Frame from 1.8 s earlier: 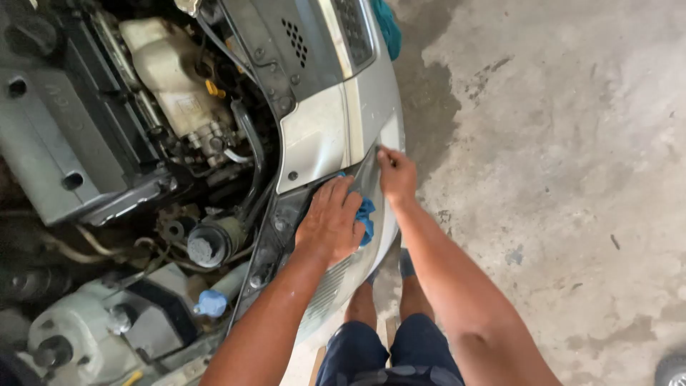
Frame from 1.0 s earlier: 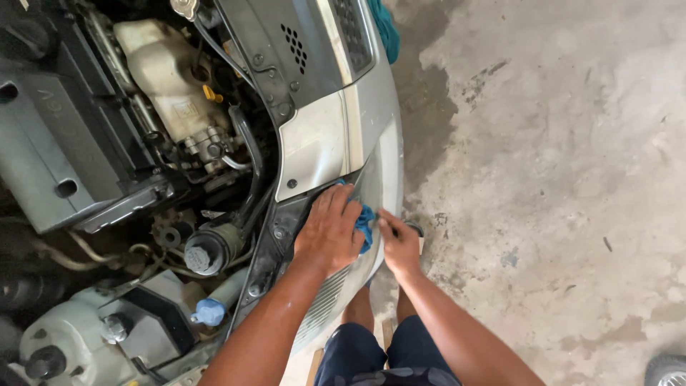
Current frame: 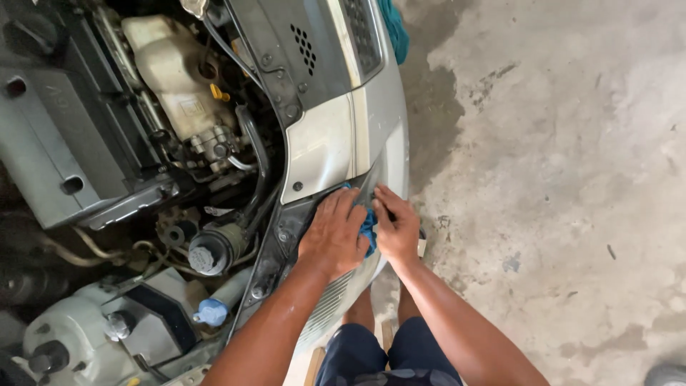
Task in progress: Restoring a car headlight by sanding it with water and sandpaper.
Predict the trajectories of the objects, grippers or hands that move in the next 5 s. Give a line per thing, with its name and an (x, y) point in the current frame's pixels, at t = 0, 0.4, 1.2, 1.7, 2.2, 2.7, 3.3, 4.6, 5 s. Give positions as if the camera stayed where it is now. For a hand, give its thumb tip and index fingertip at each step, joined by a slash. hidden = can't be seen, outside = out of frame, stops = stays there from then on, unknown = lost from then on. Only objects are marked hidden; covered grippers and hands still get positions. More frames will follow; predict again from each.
folded dark gray sandpaper: (384, 206) (381, 204) (388, 182) (379, 201) (388, 189) (388, 181) (383, 223) (382, 224) (386, 194)
right hand: (377, 199)/(378, 187) (374, 199)/(374, 188) (382, 176)/(382, 164) (370, 198)/(370, 185) (384, 187)/(384, 176) (387, 179)/(385, 171) (378, 213)/(380, 201) (376, 217)/(380, 205) (377, 180)/(378, 173)

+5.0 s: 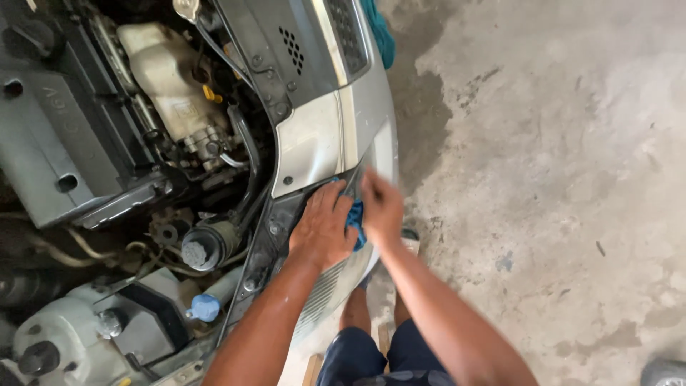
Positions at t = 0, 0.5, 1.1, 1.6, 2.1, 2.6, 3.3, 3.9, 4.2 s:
small blue cloth: (355, 220) (332, 235) (341, 245) (349, 239) (349, 238) (349, 238) (348, 239) (349, 235) (349, 233)
folded dark gray sandpaper: (373, 191) (348, 233) (376, 200) (377, 191) (378, 192) (379, 210) (376, 174) (377, 196) (375, 232)
left hand: (352, 228)/(350, 198) (334, 257)/(329, 235) (336, 261)/(332, 239) (345, 246)/(341, 223) stops
right hand: (364, 177)/(365, 171) (344, 222)/(346, 210) (370, 188)/(372, 179) (374, 193)/(377, 179) (376, 194)/(376, 181) (374, 210)/(375, 199) (375, 186)/(376, 175) (375, 202)/(376, 189) (373, 231)/(374, 220)

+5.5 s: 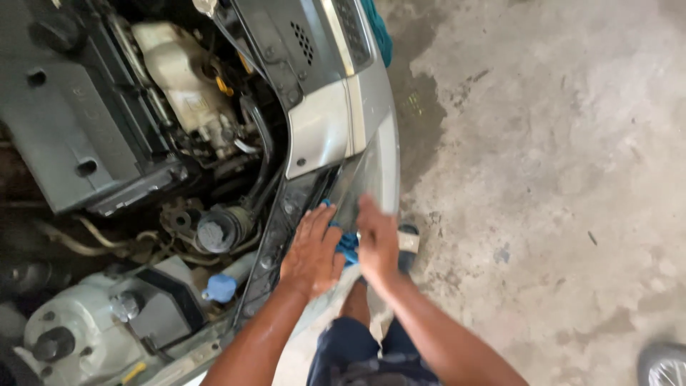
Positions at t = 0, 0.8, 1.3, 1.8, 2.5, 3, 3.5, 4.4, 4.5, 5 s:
small blue cloth: (345, 241) (347, 245) (335, 205) (375, 127) (383, 184) (376, 188) (370, 195) (372, 126) (377, 158) (347, 236)
folded dark gray sandpaper: (368, 225) (374, 189) (397, 218) (425, 222) (434, 226) (443, 234) (440, 232) (460, 268) (462, 267) (462, 256)
left hand: (339, 255)/(338, 233) (343, 250)/(342, 225) (362, 250)/(366, 218) (384, 172)/(381, 156) (389, 219)/(385, 208) (381, 229)/(377, 210) (373, 234)/(372, 208) (382, 165)/(377, 147) (380, 181)/(377, 163) (344, 279)/(359, 257)
right hand: (363, 218)/(362, 215) (372, 184)/(371, 169) (399, 217)/(394, 211) (420, 221)/(418, 214) (427, 226)/(424, 217) (436, 234)/(433, 226) (436, 228)/(433, 221) (458, 249)/(455, 241) (462, 252)/(458, 245) (458, 238)/(450, 227)

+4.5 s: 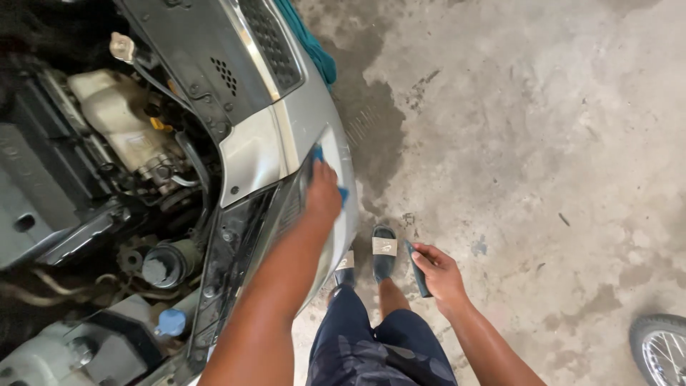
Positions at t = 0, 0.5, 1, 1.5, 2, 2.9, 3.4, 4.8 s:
small blue cloth: (327, 174) (298, 255) (292, 245) (265, 298) (289, 217) stops
folded dark gray sandpaper: (417, 270) (408, 260) (409, 275) (338, 270) (316, 239) (326, 259) (322, 252) (319, 227)
left hand: (332, 195)/(329, 178) (299, 297)/(313, 273) (302, 278)/(312, 252) (264, 321)/(274, 291) (298, 235)/(293, 215) (292, 242)/(288, 227) (291, 244)/(288, 228) (296, 241)/(292, 224)
right hand: (415, 255)/(412, 248) (401, 244)/(395, 234) (409, 261)/(404, 251) (335, 265)/(336, 253) (309, 233)/(309, 218) (323, 254)/(327, 239) (315, 243)/(317, 236) (314, 224)/(311, 208)

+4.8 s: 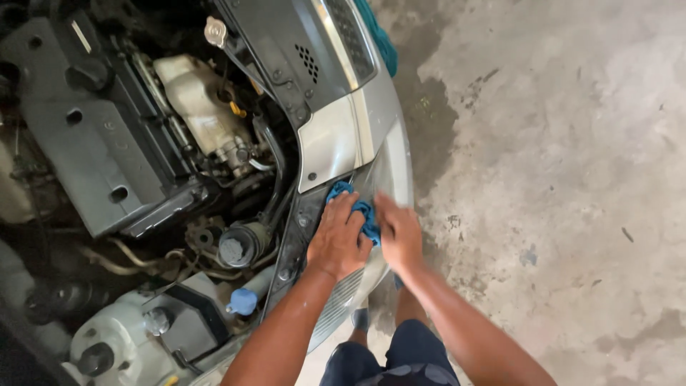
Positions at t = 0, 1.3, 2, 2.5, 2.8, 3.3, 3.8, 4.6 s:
folded dark gray sandpaper: (385, 223) (389, 176) (392, 176) (390, 161) (384, 197) (379, 189) (380, 206) (385, 180)
right hand: (380, 219)/(377, 202) (389, 176)/(390, 164) (390, 174)/(391, 165) (389, 160)/(389, 151) (382, 187)/(379, 173) (377, 186)/(378, 175) (382, 201)/(381, 187) (385, 174)/(381, 162)

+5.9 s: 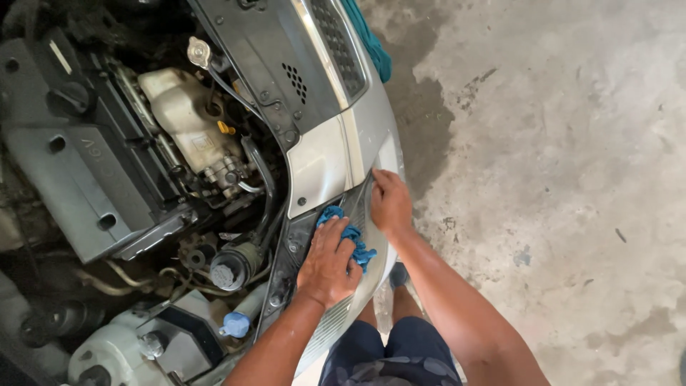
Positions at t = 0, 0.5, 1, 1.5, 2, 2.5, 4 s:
small blue cloth: (350, 234) (349, 235) (351, 233) (352, 233) (353, 233) (353, 232) (382, 243)
folded dark gray sandpaper: (377, 184) (373, 201) (379, 169) (382, 161) (385, 165) (389, 184) (437, 279)
left hand: (352, 261)/(350, 246) (351, 262)/(349, 248) (352, 261)/(350, 247) (353, 261)/(350, 248) (355, 261)/(352, 247) (354, 261)/(352, 245) (375, 288)/(387, 268)
right hand: (378, 184)/(375, 170) (373, 198)/(371, 183) (383, 169)/(381, 162) (384, 160)/(383, 153) (387, 163)/(386, 156) (387, 182)/(386, 171) (434, 276)/(432, 264)

